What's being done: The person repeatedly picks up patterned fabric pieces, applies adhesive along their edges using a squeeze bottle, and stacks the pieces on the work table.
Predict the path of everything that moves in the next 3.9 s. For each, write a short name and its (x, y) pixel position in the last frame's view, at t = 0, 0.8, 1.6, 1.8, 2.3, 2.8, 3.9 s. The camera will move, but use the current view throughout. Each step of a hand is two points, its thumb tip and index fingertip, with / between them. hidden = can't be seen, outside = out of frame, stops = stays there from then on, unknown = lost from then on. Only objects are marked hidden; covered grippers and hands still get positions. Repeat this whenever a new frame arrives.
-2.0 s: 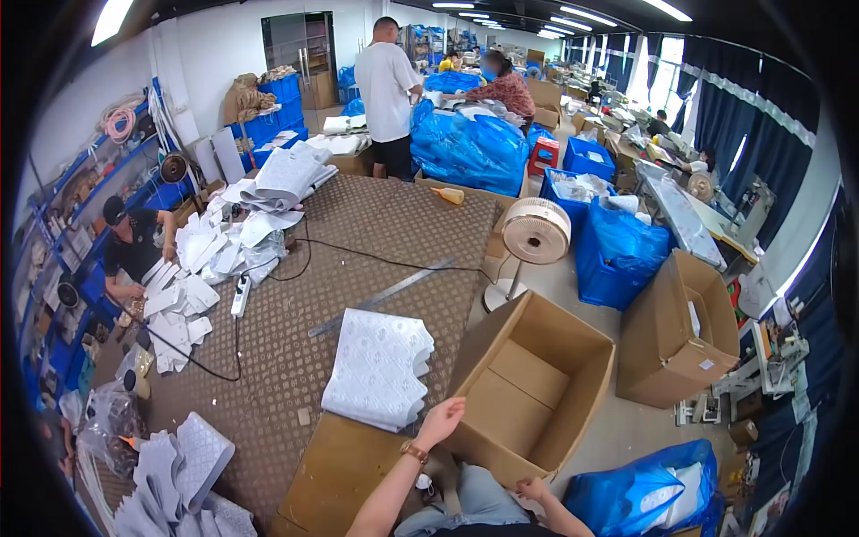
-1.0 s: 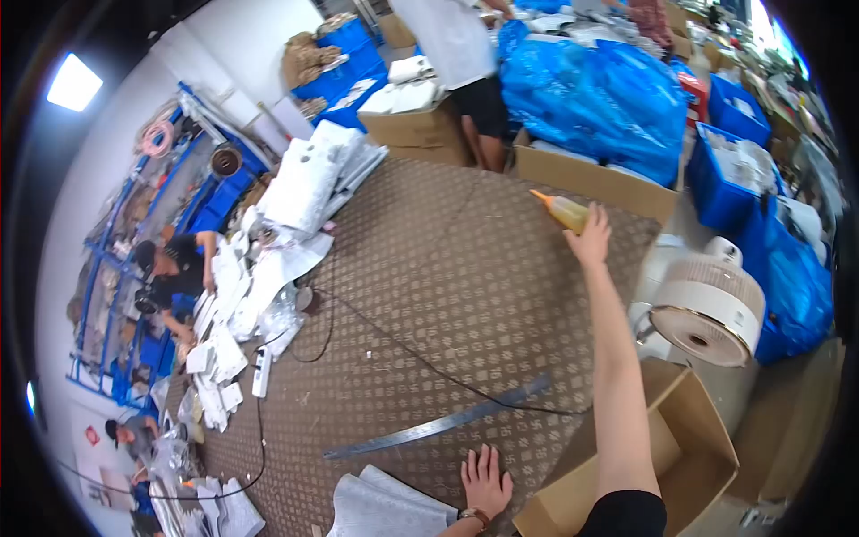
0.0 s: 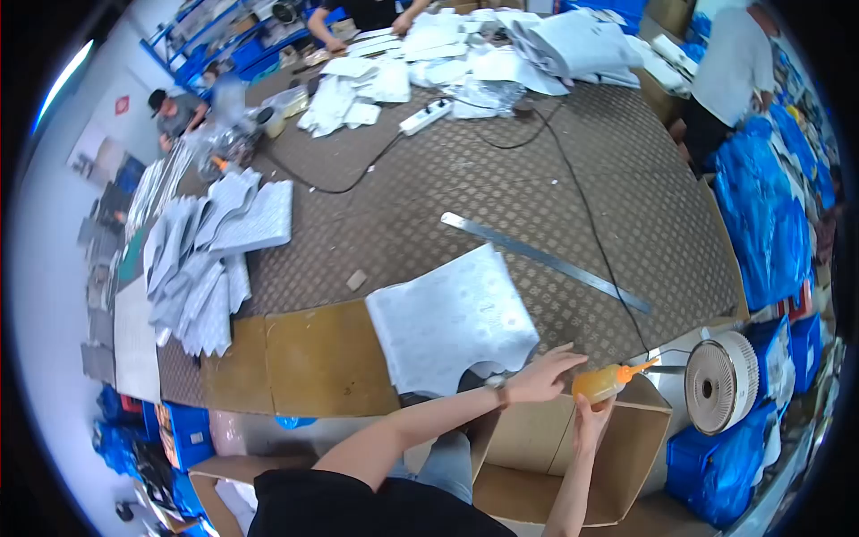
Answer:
glue squeeze bottle with orange nozzle: (603, 383) (431, 461) (217, 464) (218, 459) (221, 453) (230, 441) (297, 370)
silver patterned fabric piece: (450, 322) (353, 358) (226, 525) (226, 512) (239, 469) (227, 426) (245, 425)
left hand: (561, 384)/(584, 357) (311, 406)/(310, 385) (233, 523)/(236, 521) (237, 514)/(240, 512) (244, 469)/(248, 466) (246, 435)/(250, 433) (364, 471)/(369, 465)
right hand: (578, 396)/(604, 376) (509, 412)/(523, 389) (281, 447)/(289, 430) (275, 443)/(283, 425) (272, 445)/(278, 423) (269, 442)/(276, 425) (396, 351)/(414, 341)

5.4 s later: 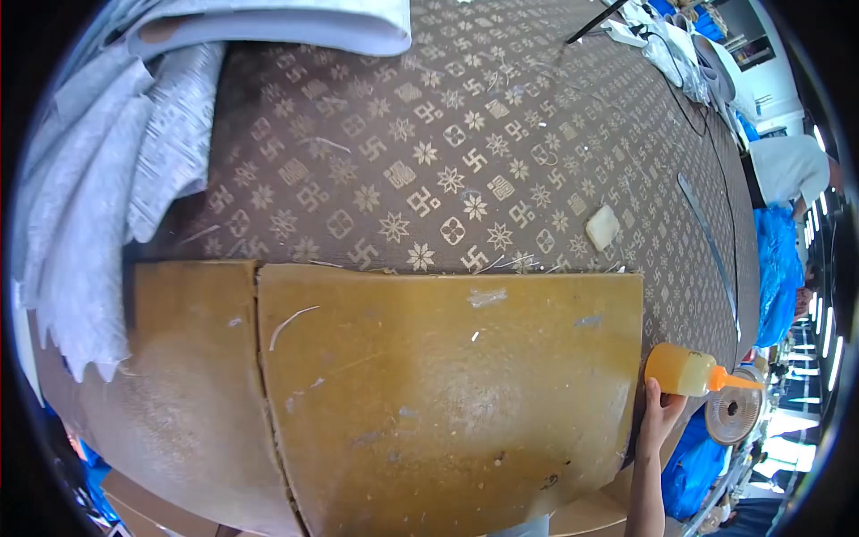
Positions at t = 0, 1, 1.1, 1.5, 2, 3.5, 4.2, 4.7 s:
glue squeeze bottle with orange nozzle: (685, 371) (686, 373) (684, 372) (689, 381) (682, 475) (722, 463) (712, 460) (713, 471)
silver patterned fabric piece: (289, 23) (289, 23) (298, 15) (470, 126) (573, 227) (669, 443) (727, 407) (706, 398)
left hand: (497, 529)/(500, 515) outside outside (729, 305)/(699, 230) (557, 451)/(606, 426) unknown
right hand: (652, 383)/(672, 367) (662, 386)/(697, 369) (659, 391)/(693, 372) (668, 395)/(701, 378) (665, 491)/(677, 474) (725, 484)/(730, 450) (718, 475)/(716, 451) (706, 489)/(723, 462)

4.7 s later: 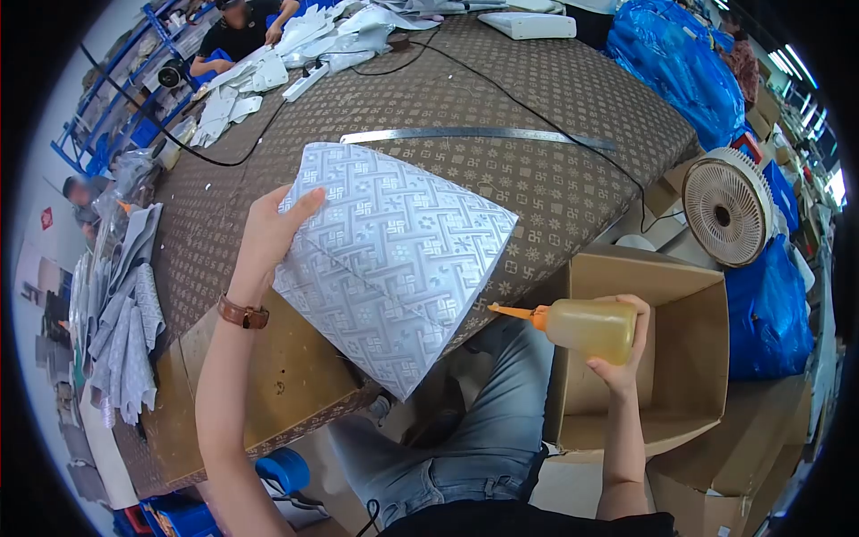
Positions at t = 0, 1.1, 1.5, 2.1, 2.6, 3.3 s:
glue squeeze bottle with orange nozzle: (585, 328) (371, 428) (372, 418) (371, 420) (357, 434) (366, 423)
silver patterned fabric piece: (392, 262) (307, 325) stops
left hand: (321, 196)/(324, 197) (279, 353)/(312, 363) (245, 361)/(288, 386) (251, 361)/(286, 367) (243, 362)/(283, 365) (231, 372)/(280, 394)
right hand: (586, 364)/(619, 300) (389, 446)/(386, 469) (387, 438)/(394, 448) (360, 446)/(404, 425) (356, 453)/(397, 447) (360, 464)/(392, 412)

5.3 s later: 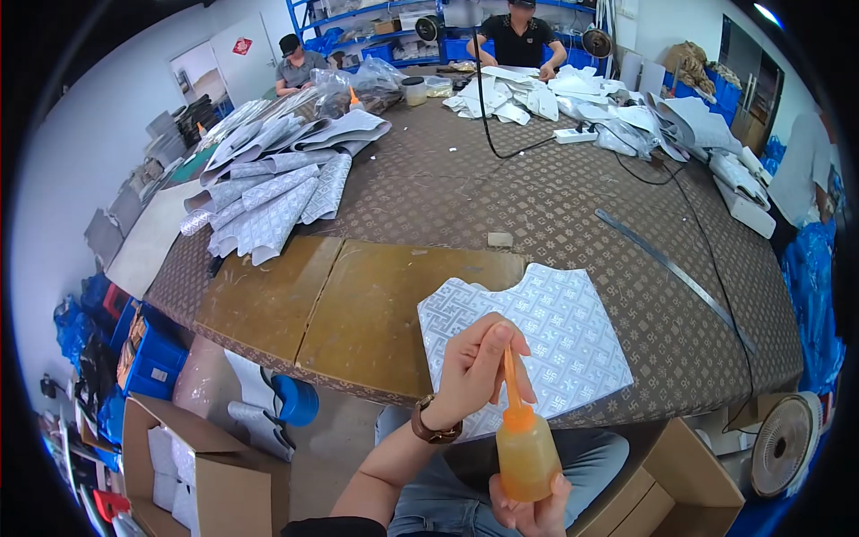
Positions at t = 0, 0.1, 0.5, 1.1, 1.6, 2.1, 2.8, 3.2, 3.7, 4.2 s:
glue squeeze bottle with orange nozzle: (526, 452) (523, 452) (513, 451) (510, 451) (561, 437) (659, 424) (692, 472) (703, 473) (695, 435) (700, 409)
silver patterned fabric piece: (530, 338) (530, 338) (530, 338) (530, 338) (530, 338) (530, 338) (545, 350) (628, 313) (628, 318) (624, 323)
left hand: (496, 323)/(520, 349) (496, 320)/(515, 350) (506, 317)/(517, 355) (487, 337)/(498, 359) (331, 334)/(343, 358) (263, 407)/(258, 387) (432, 316)/(440, 296) (587, 175)/(583, 181) (634, 221)/(621, 226) (625, 243)/(615, 248)

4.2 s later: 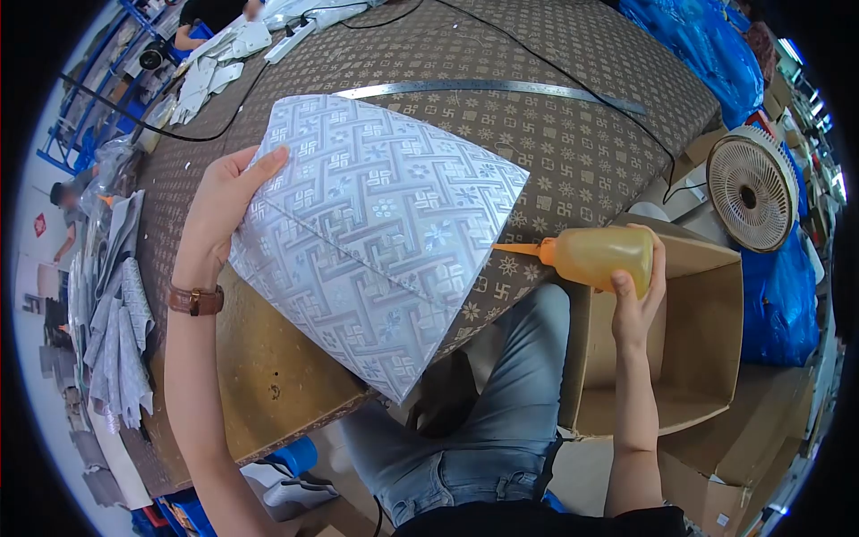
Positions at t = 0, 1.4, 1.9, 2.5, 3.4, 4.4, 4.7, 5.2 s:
glue squeeze bottle with orange nozzle: (599, 258) (543, 311) (630, 287) (604, 254) (507, 403) (605, 323) (593, 339) (566, 363)
silver patterned fabric piece: (376, 235) (365, 249) (388, 282) (390, 284) (384, 297) (402, 286) (371, 316) (381, 318)
left hand: (285, 149)/(297, 157) (254, 198)/(269, 192) (264, 307)/(268, 283) (272, 309)/(275, 290) (276, 315)/(271, 294) (246, 125)/(255, 139) (215, 194)/(203, 219) (245, 209)/(235, 168)
right hand: (615, 274)/(635, 228) (579, 303)/(568, 275) (654, 297)/(659, 255) (623, 254)/(633, 232) (541, 387)/(521, 380) (634, 327)/(624, 301) (609, 355)/(627, 307) (592, 365)/(594, 332)

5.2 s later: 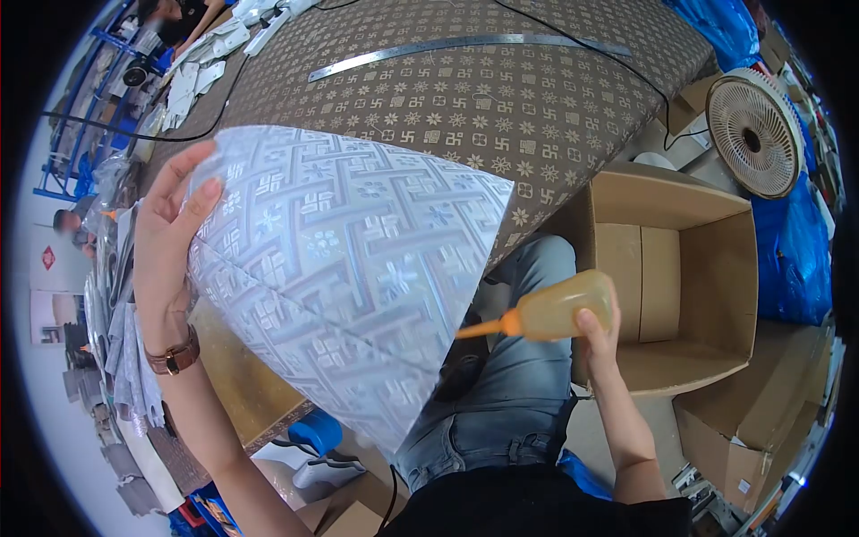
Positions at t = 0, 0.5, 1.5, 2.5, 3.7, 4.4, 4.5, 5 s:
glue squeeze bottle with orange nozzle: (562, 310) (626, 248) (551, 286) (666, 267) (387, 173) (374, 162) stops
silver patterned fabric piece: (352, 268) (374, 237) (379, 251) (358, 22) outside stops
silver patterned fabric piece: (149, 299) (149, 299) (149, 299) (149, 299) (149, 299) (144, 300) (148, 300) (149, 350)
left hand: (215, 182)/(207, 150) (252, 282)/(228, 235) (277, 299)/(259, 265) (210, 68)/(192, 58) (165, 329)/(139, 321) (149, 332)/(141, 315) (152, 332)/(142, 313) (175, 389)/(154, 361)
right hand: (589, 310)/(592, 276) (651, 251)/(637, 230) (576, 278)/(566, 262) (680, 276)/(661, 260) (413, 161)/(371, 177) (406, 149)/(369, 174) stops

